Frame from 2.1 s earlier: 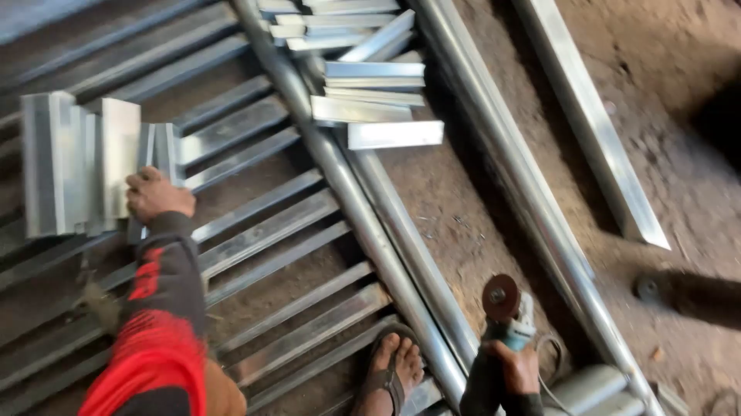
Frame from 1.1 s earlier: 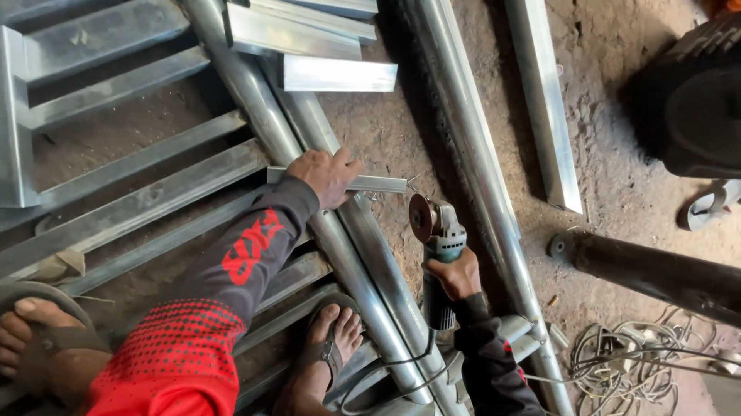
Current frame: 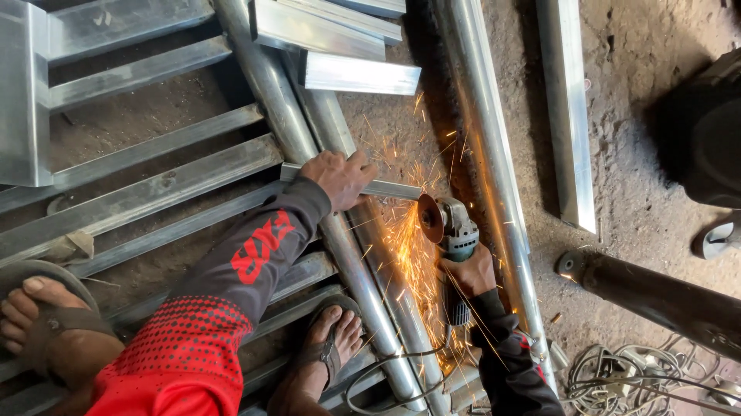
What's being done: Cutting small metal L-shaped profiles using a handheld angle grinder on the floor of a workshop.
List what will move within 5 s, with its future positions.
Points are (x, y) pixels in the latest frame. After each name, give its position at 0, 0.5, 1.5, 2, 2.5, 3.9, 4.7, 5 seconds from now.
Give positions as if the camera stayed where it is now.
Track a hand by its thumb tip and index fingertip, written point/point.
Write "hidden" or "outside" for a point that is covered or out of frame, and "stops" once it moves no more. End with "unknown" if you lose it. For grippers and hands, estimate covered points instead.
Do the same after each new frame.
teal angle grinder: (455, 254) (455, 248) (450, 250) (459, 268) (448, 253) (457, 238) stops
short metal L-shaped profile: (351, 183) (350, 183) (349, 184) (348, 192) (351, 204) stops
left hand: (364, 201)/(363, 176) (362, 200)/(359, 178) (364, 200)/(362, 177) (352, 205)/(372, 173) (362, 199)/(352, 193) stops
right hand: (437, 261)/(453, 259) (430, 256)/(452, 256) (425, 257)/(443, 255) (442, 272)/(454, 272) (430, 252)/(442, 251) (432, 243)/(446, 242) (433, 242)/(449, 242) (435, 241)/(453, 242)

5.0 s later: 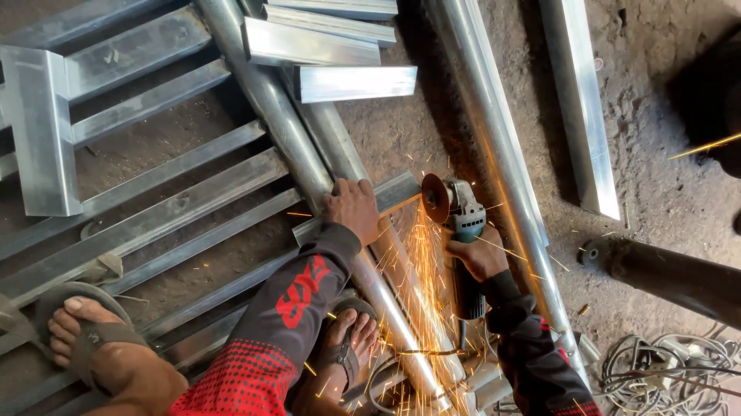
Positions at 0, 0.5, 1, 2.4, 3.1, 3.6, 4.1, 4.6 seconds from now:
teal angle grinder: (464, 238) (468, 258) (453, 265) (452, 255) (447, 255) (461, 293) (450, 264) (449, 264)
short metal L-shaped profile: (357, 210) (349, 203) (343, 197) (343, 198) (345, 196) (333, 208) stops
left hand: (369, 211)/(358, 204) (349, 220)/(345, 200) (356, 216)/(354, 188) (359, 217)/(349, 194) (360, 216)/(353, 188) (346, 214)/(342, 203) (354, 199)/(353, 197) (355, 207)/(352, 198)
right hand: (443, 242)/(461, 242) (451, 263)/(465, 262) (433, 270)/(451, 265) (427, 274)/(445, 253) (425, 262)/(443, 256) (435, 299)/(453, 294) (425, 268)/(444, 257) (426, 270)/(444, 260)

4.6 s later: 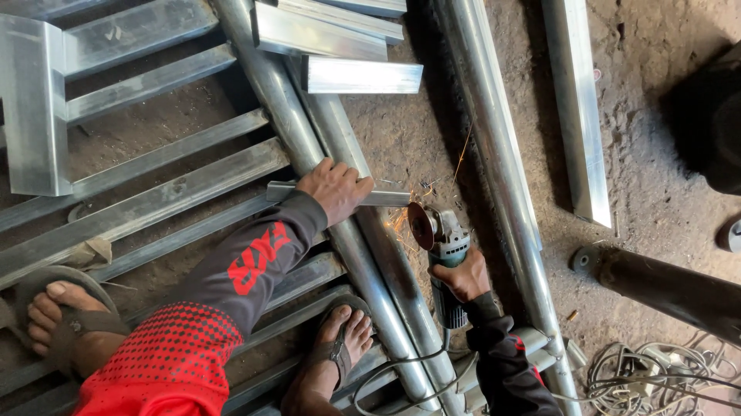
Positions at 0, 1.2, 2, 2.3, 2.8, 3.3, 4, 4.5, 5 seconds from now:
teal angle grinder: (448, 260) (449, 256) (447, 255) (445, 256) (461, 275) (450, 250) (453, 243) stops
short metal L-shaped profile: (338, 195) (338, 196) (338, 197) (337, 197) (339, 203) (346, 217) stops
left hand: (356, 199)/(354, 189) (361, 194)/(354, 193) (357, 202)/(354, 192) (361, 203)/(355, 190) (357, 214)/(354, 182) (365, 208)/(352, 193) (366, 211)/(358, 196) stops
right hand: (425, 264)/(443, 256) (425, 268)/(443, 252) (426, 264)/(446, 243) (420, 263)/(436, 253) (446, 281)/(458, 277) (431, 252)/(446, 249) stops

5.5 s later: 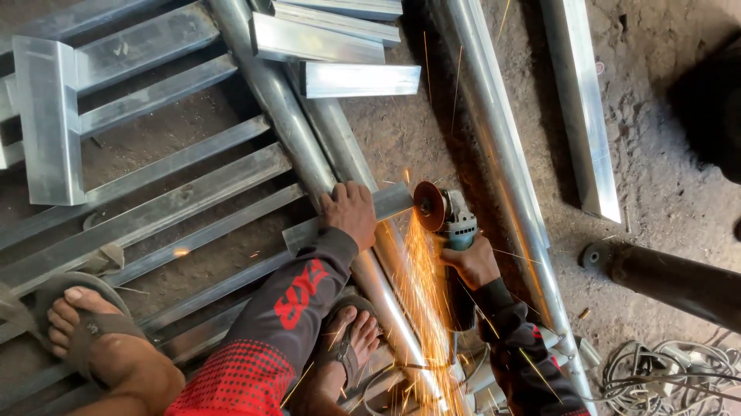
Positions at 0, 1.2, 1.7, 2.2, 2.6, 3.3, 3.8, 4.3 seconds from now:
teal angle grinder: (456, 247) (451, 286) (441, 281) (440, 281) (437, 279) (432, 278) (435, 274) (434, 271)
short metal L-shaped profile: (348, 218) (342, 204) stops
left hand: (366, 220)/(359, 204) (359, 213)/(363, 206) (356, 218)/(370, 193) stops
right hand: (435, 254)/(450, 248) (429, 290)/(445, 287) (418, 287)/(435, 280) (414, 286)/(432, 281) (418, 287)/(431, 285) (408, 281)/(425, 276) stops

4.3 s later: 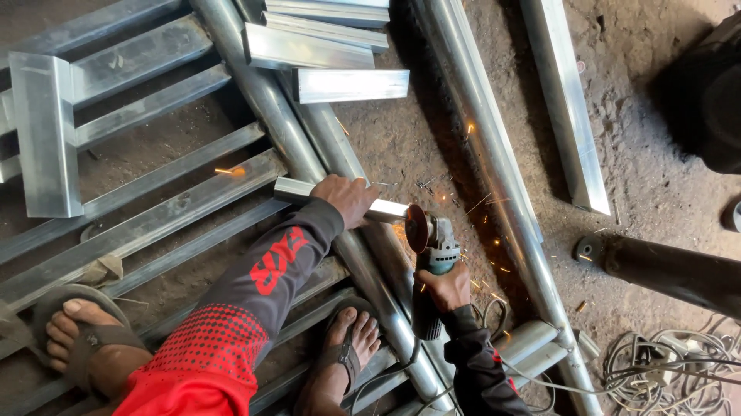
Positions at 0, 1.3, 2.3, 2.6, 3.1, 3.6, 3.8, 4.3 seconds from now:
teal angle grinder: (434, 267) (457, 291) (446, 267) (447, 265) (447, 256) (443, 256) (443, 259) (454, 271)
left hand: (359, 223)/(367, 195) (362, 201)/(350, 177) (357, 207)/(354, 199) (358, 196)/(354, 201) (356, 195)/(354, 202) (358, 198)/(354, 203) (360, 202)/(354, 202) (358, 216)/(364, 192)
right hand: (410, 274)/(428, 269) (436, 292)/(454, 289) (426, 271)/(444, 264) (422, 271)/(444, 260) (425, 266)/(440, 247) (423, 262)/(440, 236) (424, 266)/(440, 249) (429, 277)/(447, 272)

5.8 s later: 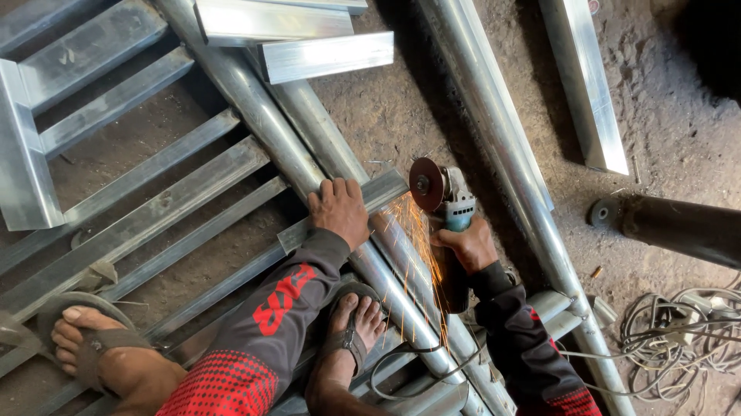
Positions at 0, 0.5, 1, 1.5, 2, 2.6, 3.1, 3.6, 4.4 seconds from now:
teal angle grinder: (454, 228) (456, 232) (456, 233) (454, 234) (452, 228) (456, 247) (454, 266) (449, 257) (441, 253)
short metal L-shaped profile: (343, 213) (342, 213) (342, 214) (340, 213) (339, 215) (341, 215) (334, 188) stops
left hand: (359, 203)/(349, 195) (358, 206)/(349, 195) (362, 207)/(349, 196) (358, 209)/(351, 198) (356, 199)/(352, 200) (356, 216)/(350, 200) (358, 206)/(357, 180) stops
right hand: (424, 236)/(441, 231) (429, 234)/(442, 229) (430, 241)/(446, 234) (429, 240)/(444, 232) (424, 236)/(445, 230) (431, 256)/(450, 242) (426, 271)/(444, 267) (423, 262)/(442, 256) (414, 261)/(434, 251)

